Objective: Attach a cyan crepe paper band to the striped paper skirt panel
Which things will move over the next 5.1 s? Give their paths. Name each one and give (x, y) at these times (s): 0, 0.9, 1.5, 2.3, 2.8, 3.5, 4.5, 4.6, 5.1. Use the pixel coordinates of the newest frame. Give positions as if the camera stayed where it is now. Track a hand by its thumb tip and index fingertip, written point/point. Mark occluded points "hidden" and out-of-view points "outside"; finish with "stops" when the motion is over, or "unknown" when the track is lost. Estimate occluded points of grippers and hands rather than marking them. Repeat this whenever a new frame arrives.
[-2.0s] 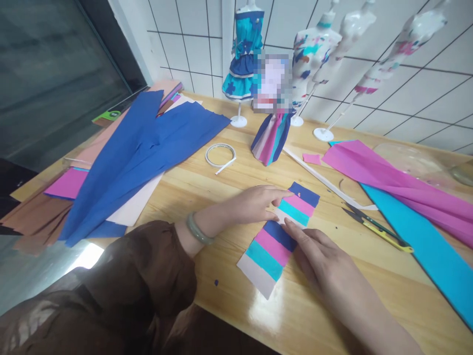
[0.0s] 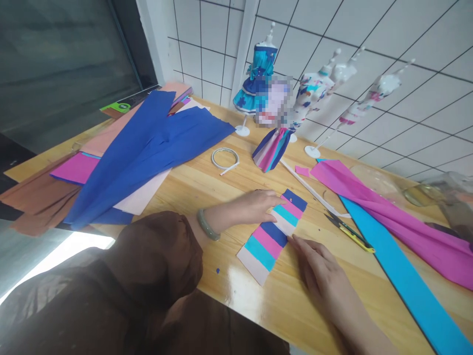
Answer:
striped paper skirt panel: (273, 236) (272, 233) (297, 225) (303, 223) (302, 224) (303, 223) (305, 224) (305, 224) (309, 222)
left hand: (276, 219)/(287, 204) (272, 208)/(284, 206) (269, 210)/(291, 206) (274, 219)/(270, 218) (272, 218)/(271, 219) (275, 215)/(269, 217) (277, 215)/(274, 216) (277, 215)/(275, 215) (281, 211)/(278, 212)
right hand: (306, 260)/(293, 236) (265, 289)/(254, 268) (326, 239)/(334, 226) (331, 238)/(339, 226) (332, 238)/(339, 226) (333, 238)/(341, 224) (336, 236)/(347, 224) (336, 237)/(349, 225) (340, 236)/(353, 225)

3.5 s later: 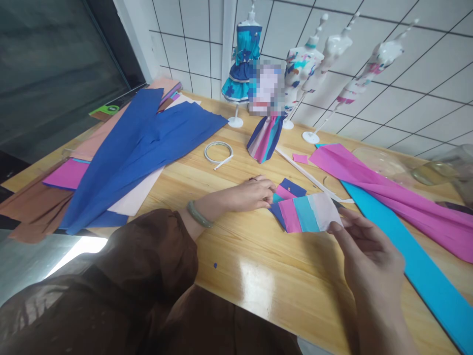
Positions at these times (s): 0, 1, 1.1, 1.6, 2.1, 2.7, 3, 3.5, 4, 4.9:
striped paper skirt panel: (302, 212) (304, 213) (304, 213) (307, 211) (312, 211) (313, 212) (313, 212) (324, 207) (276, 238) (283, 212)
left hand: (272, 206)/(267, 209) (275, 206)/(271, 207) (275, 206)/(272, 206) (278, 202)/(276, 203) (280, 201)/(279, 203) (280, 200)/(282, 197) (278, 199)/(277, 196) (288, 190)/(282, 220) (297, 212)/(301, 220) (296, 218)/(298, 197)
right hand: (332, 225)/(341, 211) (336, 223)/(348, 210) (336, 224)/(349, 210) (340, 223)/(354, 211) (346, 223)/(364, 211) (347, 233)/(370, 217) (350, 231)/(365, 217) (374, 213)/(383, 199) (284, 296)/(260, 274) (300, 214)/(296, 209)

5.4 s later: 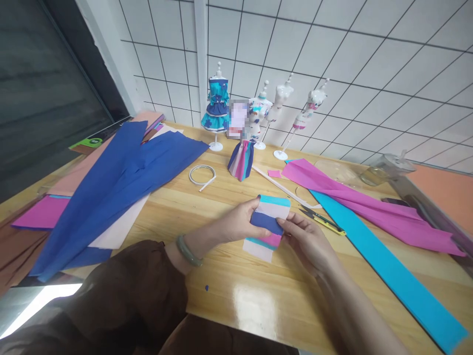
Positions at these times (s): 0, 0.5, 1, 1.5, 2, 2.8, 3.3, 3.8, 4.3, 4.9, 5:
striped paper skirt panel: (267, 226) (260, 231) (258, 221) (254, 212) (255, 211) (263, 211) (264, 212) (264, 212) (263, 213) (249, 278) (240, 289)
yellow and black thread snips: (322, 221) (322, 221) (310, 219) (320, 229) (295, 226) (287, 229) (286, 230) (286, 230) (294, 227) (310, 224) (286, 235)
left hand: (275, 237)/(277, 210) (274, 228)/(275, 214) (269, 216)/(266, 201) (264, 207)/(259, 191) (267, 207)/(261, 193) (276, 219)/(270, 204) (276, 221)/(271, 205) (276, 221)/(270, 206) (276, 222)/(271, 206) (254, 300)/(272, 286) (249, 308)/(263, 298)
right hand: (279, 219)/(276, 218) (275, 225)/(273, 216) (322, 237)/(310, 223) (320, 237)/(315, 230) (295, 214)/(281, 214) (288, 222)/(281, 240) (288, 221)/(280, 235) (288, 222)/(281, 236) (303, 217)/(282, 218) (297, 228)/(293, 211) (277, 250)/(271, 228)

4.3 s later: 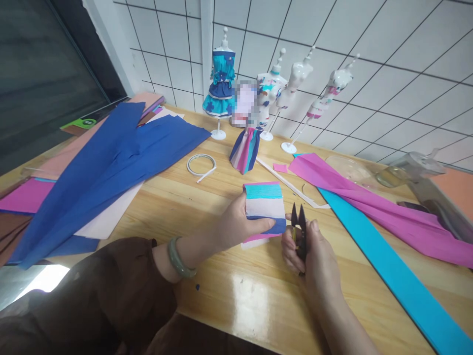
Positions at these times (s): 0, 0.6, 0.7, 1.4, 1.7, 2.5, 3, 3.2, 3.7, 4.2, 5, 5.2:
striped paper skirt panel: (265, 212) (243, 287) (231, 297) (254, 257) (287, 231) (282, 250) (262, 225) (263, 225) (268, 233) stops
yellow and black thread snips: (299, 232) (319, 230) (290, 241) (301, 238) (328, 228) (325, 239) (309, 234) (313, 232) (315, 232) (294, 234) (289, 227) (289, 228)
left hand: (279, 224)/(274, 204) (246, 317)/(268, 298) (240, 323)/(257, 309) (269, 222)/(267, 210) (280, 213)/(272, 241) (269, 199)/(298, 232) (280, 226)/(277, 212) (279, 227)/(275, 215) (286, 246)/(287, 231) (281, 222)/(280, 215) (286, 231)/(284, 223) (285, 231)/(285, 224)
right hand: (311, 220)/(286, 219) (302, 233)/(299, 212) (278, 256)/(272, 230) (283, 243)/(283, 227) (313, 221)/(313, 215) (310, 242)/(307, 233) (282, 239)/(288, 233) (287, 232)/(293, 230) (288, 228)/(293, 225) (296, 228)/(278, 227) (290, 232)/(278, 227) (292, 233)/(279, 227)

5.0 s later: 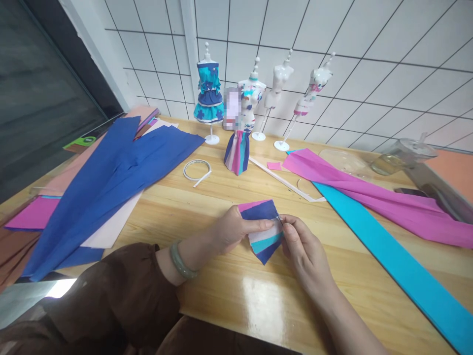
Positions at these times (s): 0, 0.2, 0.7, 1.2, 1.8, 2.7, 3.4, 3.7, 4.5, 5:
striped paper skirt panel: (262, 229) (261, 229) (263, 230) (261, 219) (265, 231) (246, 223) (251, 193) (257, 177) (256, 168) (256, 173)
yellow and black thread snips: (282, 222) (281, 222) (282, 221) (298, 213) (314, 244) stops
left hand: (277, 225)/(276, 218) (276, 225)/(277, 219) (277, 226)/(276, 219) (268, 213)/(267, 205) (276, 242)/(276, 225) (236, 176)/(240, 168) (213, 158)/(212, 150) (211, 157)/(207, 151) (208, 157)/(204, 152) (213, 162)/(209, 156)
right hand: (282, 227)/(272, 223) (284, 227)/(274, 223) (285, 225)/(275, 223) (298, 216)/(296, 215) (276, 228)/(273, 230) (263, 249)/(254, 228) (288, 210)/(284, 192) (301, 182)/(303, 159) (307, 163)/(308, 144) (307, 169)/(304, 154)

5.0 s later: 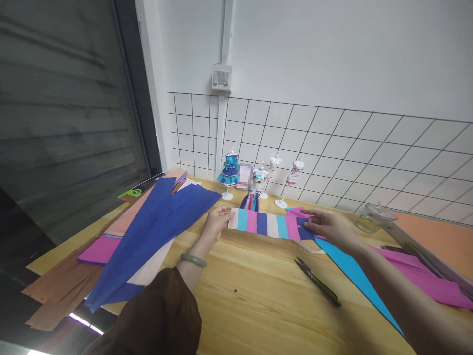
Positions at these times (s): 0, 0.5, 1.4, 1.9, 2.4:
striped paper skirt panel: (268, 224) (268, 281) stops
left hand: (237, 214)/(232, 209) (235, 256)/(234, 247) (237, 213)/(234, 222) (234, 213)/(233, 221) (235, 218)/(234, 224)
right hand: (301, 222)/(298, 212) (307, 273)/(301, 271) (256, 170)/(261, 165) (263, 173)/(262, 173) (265, 173)/(272, 165)

